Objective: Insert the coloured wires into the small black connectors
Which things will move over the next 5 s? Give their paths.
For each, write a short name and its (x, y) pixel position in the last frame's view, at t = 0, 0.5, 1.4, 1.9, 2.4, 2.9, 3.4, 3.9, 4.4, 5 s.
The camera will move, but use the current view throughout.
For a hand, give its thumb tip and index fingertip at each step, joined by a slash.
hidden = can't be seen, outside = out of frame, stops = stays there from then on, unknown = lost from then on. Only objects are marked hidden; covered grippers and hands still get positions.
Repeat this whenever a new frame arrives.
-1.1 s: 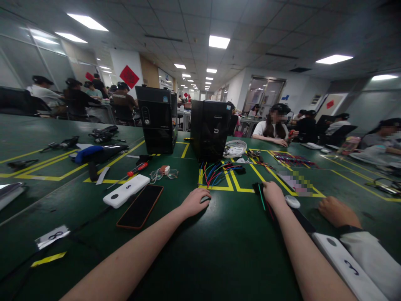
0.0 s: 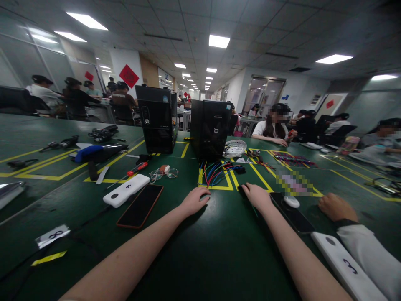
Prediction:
small black connector: (242, 190) (207, 199) (207, 200) (208, 200) (208, 198) (209, 197) (212, 199) (210, 198) stops
green wire: (238, 199) (212, 203) hidden hidden hidden hidden hidden hidden (214, 212) (211, 215)
red wire: hidden hidden (241, 211) (242, 211) (239, 198) (241, 198) (228, 208) (215, 219) stops
right hand: (242, 186)/(244, 189) (212, 206)/(208, 193) (210, 208)/(205, 198) (215, 203)/(209, 199) (217, 196)/(213, 195) (216, 199)/(212, 196) (222, 192)/(219, 194) (216, 198)/(212, 194) (222, 193)/(218, 192) (220, 217)/(214, 213)

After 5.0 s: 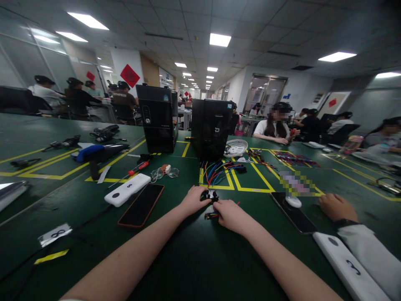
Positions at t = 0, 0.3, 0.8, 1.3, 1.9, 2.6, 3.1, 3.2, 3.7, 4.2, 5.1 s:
small black connector: (209, 196) (210, 196) (215, 200) (228, 194) (259, 186) stops
green wire: (212, 214) (213, 211) hidden hidden hidden hidden hidden hidden hidden hidden (267, 194)
left hand: (210, 200)/(210, 192) (210, 200)/(210, 192) (214, 206)/(214, 196) (213, 204)/(216, 191) (212, 204)/(216, 198) stops
right hand: (221, 216)/(215, 213) (223, 216)/(217, 213) (222, 199)/(219, 199) (229, 196)/(234, 194) (258, 185)/(265, 190) (265, 183)/(265, 183) (263, 183)/(262, 181) (263, 184)/(261, 180) (261, 184)/(259, 181) (265, 183)/(262, 182) (266, 183)/(263, 181)

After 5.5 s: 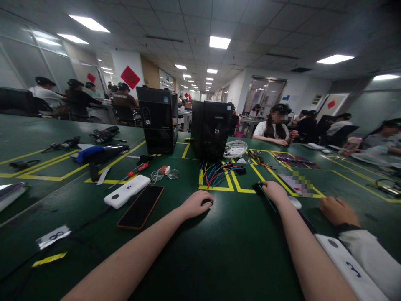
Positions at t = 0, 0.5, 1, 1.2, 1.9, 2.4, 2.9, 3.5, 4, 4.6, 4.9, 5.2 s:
small black connector: (258, 187) (258, 187) (258, 187) (258, 187) (258, 187) (258, 187) (257, 188) (228, 194) (208, 200) stops
green wire: (266, 196) (268, 198) (267, 199) (267, 199) (267, 199) (267, 199) (267, 199) (240, 207) (239, 205) (241, 203) (218, 220) (218, 220)
right hand: (265, 187)/(260, 184) (269, 187)/(267, 182) (268, 191)/(264, 187) (268, 190)/(264, 186) (267, 190)/(263, 186) (267, 191)/(263, 186) (266, 192)/(261, 187) (240, 198)/(231, 194) (215, 204)/(210, 201) (217, 202)/(214, 202) (220, 201)/(216, 198) (220, 199)/(218, 200)

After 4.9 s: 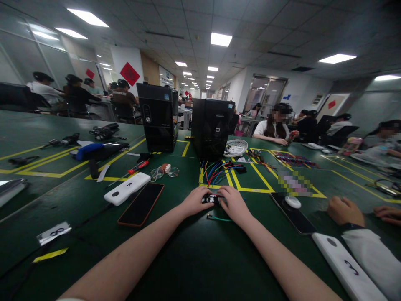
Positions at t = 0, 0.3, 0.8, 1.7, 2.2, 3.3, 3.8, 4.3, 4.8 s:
small black connector: (211, 199) (211, 199) (211, 199) (211, 202) (211, 201) (210, 197) (211, 198) (214, 199) (245, 187)
red wire: hidden hidden hidden (237, 200) (237, 202) (217, 215) hidden hidden hidden
right hand: (220, 199)/(217, 197) (221, 198)/(219, 198) (218, 201)/(217, 201) (218, 200)/(214, 199) (218, 199)/(216, 199) (217, 220)/(214, 210) (222, 217)/(222, 218) (220, 200)/(221, 192) (243, 190)/(250, 190)

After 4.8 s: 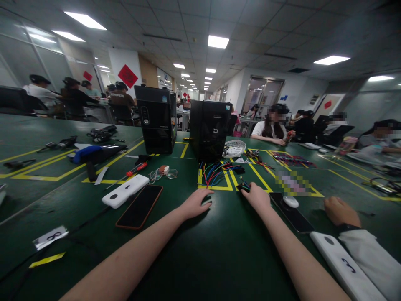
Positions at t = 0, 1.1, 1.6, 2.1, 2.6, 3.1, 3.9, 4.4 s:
small black connector: (243, 187) (258, 189) stops
left hand: (211, 204)/(215, 194) (211, 205)/(214, 202) stops
right hand: (241, 190)/(248, 190) (266, 184)/(266, 184) (264, 184)/(262, 182) (260, 187)/(257, 182) (261, 186)/(258, 183) (267, 188)/(265, 184) (263, 187)/(262, 188) (269, 186)/(269, 183)

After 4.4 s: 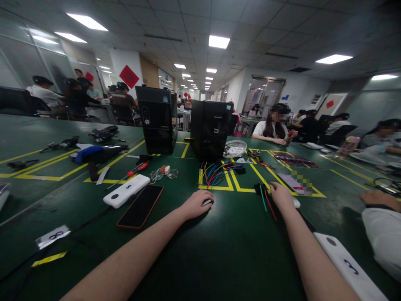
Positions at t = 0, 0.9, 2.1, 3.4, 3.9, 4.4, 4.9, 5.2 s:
small black connector: (260, 189) (260, 189) (208, 200) (209, 200) (209, 199) (208, 199) (209, 204) (210, 202)
yellow wire: (269, 187) (268, 188) hidden (215, 218) stops
left hand: (212, 205)/(215, 202) (211, 206)/(215, 202) (212, 207)/(215, 193) (213, 208)/(215, 196) (213, 207)/(213, 197) (212, 205)/(213, 195) (215, 210)/(219, 200) (214, 209)/(217, 197)
right hand: (271, 186)/(270, 183) (266, 189)/(265, 184) (214, 204)/(209, 198) (218, 199)/(215, 198) (218, 199)/(215, 200) (217, 202)/(215, 203) (214, 202)/(213, 201) (217, 196)/(216, 198)

